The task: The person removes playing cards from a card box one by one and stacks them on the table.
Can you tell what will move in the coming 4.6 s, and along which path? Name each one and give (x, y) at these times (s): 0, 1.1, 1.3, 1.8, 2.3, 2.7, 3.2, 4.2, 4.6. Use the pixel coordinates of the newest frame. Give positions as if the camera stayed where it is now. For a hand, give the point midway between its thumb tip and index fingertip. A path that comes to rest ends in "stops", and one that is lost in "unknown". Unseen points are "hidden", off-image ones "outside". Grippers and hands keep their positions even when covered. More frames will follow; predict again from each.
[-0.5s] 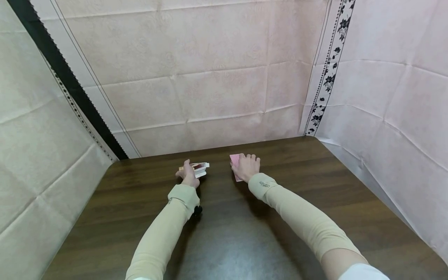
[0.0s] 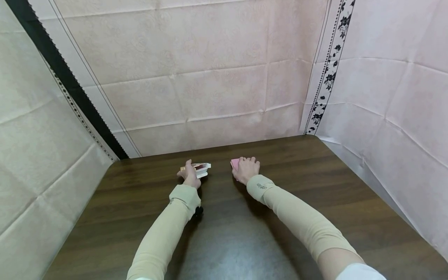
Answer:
playing card box: (198, 169) (206, 167) (207, 168) (200, 169) (198, 168) (197, 168) (198, 168) (206, 168) (207, 168)
pink-backed playing card: hidden hidden hidden (206, 168) (210, 173) (230, 159) (237, 164) (242, 164) (242, 164)
left hand: (184, 166) (200, 160) (200, 161) (189, 166) (185, 168) (181, 168) (183, 168) (193, 165) (196, 163)
right hand: (237, 165) (209, 172) (210, 171) (204, 170) (212, 176) (230, 165) (237, 166) (212, 168) (211, 169)

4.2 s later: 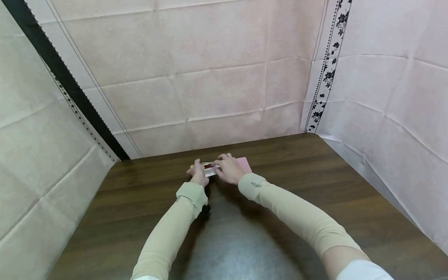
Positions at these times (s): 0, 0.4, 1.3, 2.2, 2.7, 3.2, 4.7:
playing card box: (206, 168) (208, 167) (200, 167) (195, 169) (195, 170) (205, 168) (205, 168)
pink-backed playing card: hidden hidden (209, 172) (238, 160) (236, 163) (242, 163) (242, 163)
left hand: (193, 164) (197, 163) (187, 168) (181, 170) (181, 171) (193, 164) (196, 164)
right hand: (212, 167) (211, 169) (212, 177) (238, 162) (236, 165) (209, 168) (209, 167)

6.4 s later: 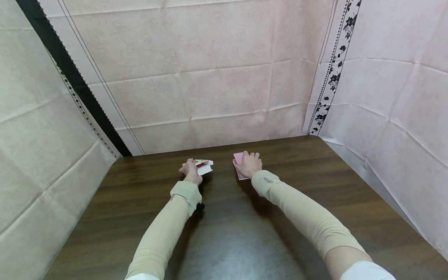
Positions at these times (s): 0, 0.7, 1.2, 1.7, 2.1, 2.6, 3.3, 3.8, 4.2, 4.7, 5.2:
pink-backed playing card: hidden hidden hidden hidden hidden (210, 170) (219, 165) (237, 160) (237, 163) (246, 163) (246, 163)
left hand: (188, 163) (190, 164) (199, 159) (201, 160) (201, 161) (200, 161) (188, 167) (190, 166) (189, 166) (195, 164) (206, 161)
right hand: (238, 160) (237, 164) (210, 168) (213, 167) (211, 168) (210, 169) (221, 169) (238, 161) (239, 164) (219, 165) (212, 170)

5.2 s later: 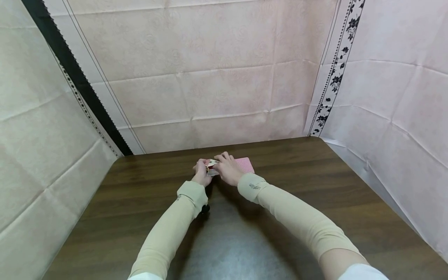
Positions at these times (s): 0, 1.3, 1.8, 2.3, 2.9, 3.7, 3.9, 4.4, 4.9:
playing card box: (209, 166) (201, 167) (203, 168) (205, 168) (211, 165) (211, 169) (211, 168) (207, 164) (200, 165)
pink-backed playing card: hidden (237, 161) (240, 163) (245, 164) (245, 164) (245, 164) (245, 164) (245, 164) hidden
pink-backed playing card: hidden hidden hidden hidden hidden hidden hidden (215, 168) (232, 160)
left hand: (206, 161) (185, 168) (187, 169) (190, 169) (203, 163) (203, 165) (205, 163) (195, 165) (184, 166)
right hand: (213, 170) (236, 162) (240, 163) (232, 163) (214, 170) (214, 168) (212, 167) (212, 172) (231, 164)

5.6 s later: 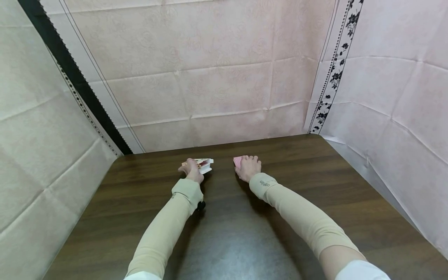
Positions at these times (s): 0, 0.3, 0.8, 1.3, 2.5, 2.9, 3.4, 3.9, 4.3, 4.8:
pink-backed playing card: hidden hidden hidden hidden (212, 166) (225, 155) (239, 160) (235, 161) (239, 164) (239, 164)
left hand: (184, 166) (187, 165) (198, 161) (202, 162) (191, 164) (187, 165) (187, 166) (191, 162) stops
right hand: (239, 162) (238, 163) (211, 167) (213, 167) (213, 164) (228, 155) (239, 162) (234, 159) stops

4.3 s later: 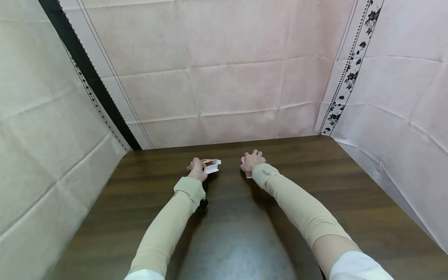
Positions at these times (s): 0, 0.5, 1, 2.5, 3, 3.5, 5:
pink-backed playing card: hidden hidden hidden (215, 164) (239, 155) (249, 160) (253, 161)
left hand: (196, 162) (199, 161) (203, 158) (191, 163) (189, 161) (190, 160) (206, 158)
right hand: (243, 161) (240, 159) (216, 165) (217, 167) (239, 158) (249, 161) (217, 163)

